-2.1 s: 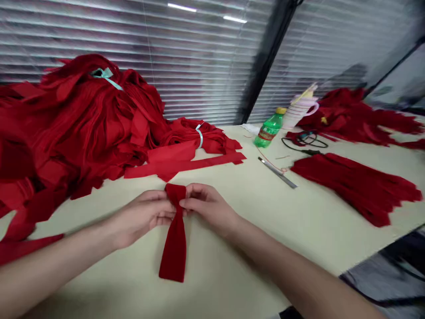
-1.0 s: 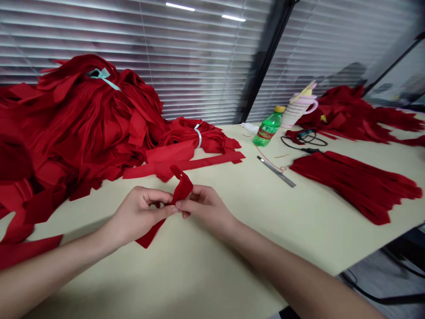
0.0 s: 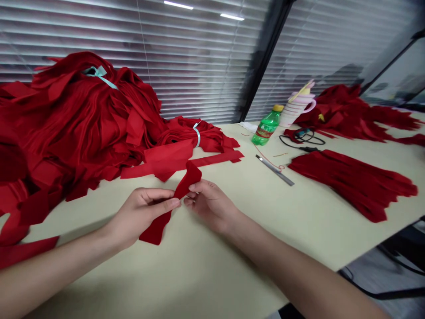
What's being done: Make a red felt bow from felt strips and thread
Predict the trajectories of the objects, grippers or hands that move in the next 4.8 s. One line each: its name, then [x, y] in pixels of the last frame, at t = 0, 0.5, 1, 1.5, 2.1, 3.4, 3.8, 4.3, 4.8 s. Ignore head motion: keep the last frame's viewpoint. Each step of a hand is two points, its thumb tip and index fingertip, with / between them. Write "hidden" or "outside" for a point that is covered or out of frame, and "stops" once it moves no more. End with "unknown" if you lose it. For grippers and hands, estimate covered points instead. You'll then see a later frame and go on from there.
red felt bow piece with pinched middle: [174, 199] [173, 201] [174, 206] [173, 204] [173, 204] [181, 192] [186, 185] [195, 171] [192, 173]
left hand: [178, 202]/[179, 204] [178, 206]/[179, 208] [181, 210]/[180, 213] [181, 209]/[178, 213] [180, 210]/[175, 213] [178, 202]/[177, 202] [174, 193]/[175, 193] [167, 184]/[160, 188] [161, 180]/[156, 181]
right hand: [187, 188]/[198, 191] [204, 171]/[210, 173] [188, 200]/[185, 183] [191, 188]/[196, 173] [217, 162]/[224, 159] [205, 174]/[205, 165] [209, 170]/[211, 162] [221, 163]/[229, 157] [214, 168]/[221, 164]

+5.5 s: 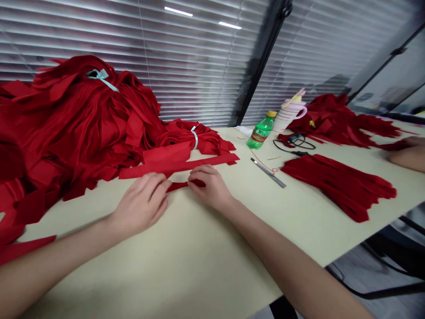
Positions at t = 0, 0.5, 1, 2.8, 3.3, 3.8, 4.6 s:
long red felt strip: [179, 166] [179, 166] [179, 166] [194, 164] [192, 158] [210, 224] [197, 223]
left hand: [166, 198]/[169, 181] [176, 218]/[179, 189] [172, 219]/[183, 205] unknown
right hand: [190, 181]/[188, 181] [186, 185]/[183, 185] [204, 173]/[200, 171] [239, 154]/[239, 157] [245, 147]/[244, 151] [267, 204]/[273, 209] [218, 224]/[219, 230]

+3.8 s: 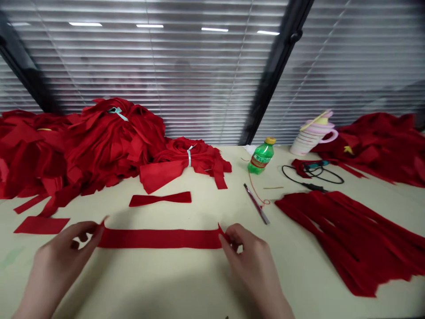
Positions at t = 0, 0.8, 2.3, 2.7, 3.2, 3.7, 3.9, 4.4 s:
long red felt strip: [161, 238] [156, 234] [158, 217] [157, 214] [158, 210] [159, 208] [159, 208] [165, 208]
left hand: [103, 233]/[95, 230] [142, 242]/[143, 245] [153, 228]/[158, 220] [153, 223]/[158, 218] [159, 228]/[164, 218] [163, 233]/[164, 216] [163, 236]/[165, 216] [164, 215]/[167, 209]
right hand: [225, 235]/[230, 242] [174, 241]/[175, 246] [171, 222]/[165, 221] [168, 229]/[163, 223] [171, 223]/[165, 219] [170, 223]/[164, 218] [170, 224]/[164, 218] [187, 207]/[180, 204]

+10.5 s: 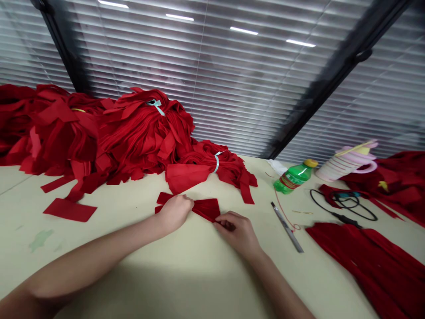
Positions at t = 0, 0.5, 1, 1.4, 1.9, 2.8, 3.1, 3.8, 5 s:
long red felt strip: [193, 208] [192, 208] [190, 215] [187, 213] [185, 223] stops
left hand: [183, 208]/[189, 215] [190, 210]/[190, 215] [182, 235]/[190, 223] [187, 253]/[189, 220] [182, 240]/[185, 230] [181, 229]/[183, 231] [182, 229]/[183, 229] [181, 227]/[183, 229] [182, 222]/[183, 226]
right hand: [218, 222]/[216, 224] [218, 222]/[217, 225] [219, 223]/[219, 223] [214, 220]/[209, 219] [196, 232]/[192, 228] [197, 229]/[193, 233] stops

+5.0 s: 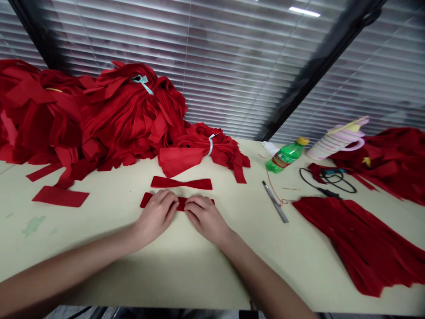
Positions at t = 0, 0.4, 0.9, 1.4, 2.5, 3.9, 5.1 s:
long red felt strip: [181, 204] [181, 203] [182, 203] [182, 203] [182, 195] stops
left hand: [175, 202]/[177, 206] [177, 204]/[179, 207] [180, 208]/[182, 210] [180, 210]/[181, 212] [184, 223]/[184, 201] [181, 220]/[181, 197] [178, 221]/[174, 196]
right hand: [188, 210]/[185, 211] [187, 209]/[183, 211] [187, 210]/[185, 211] [195, 204]/[193, 205] [217, 204]/[212, 198] [215, 199]/[209, 198] [213, 200]/[209, 198]

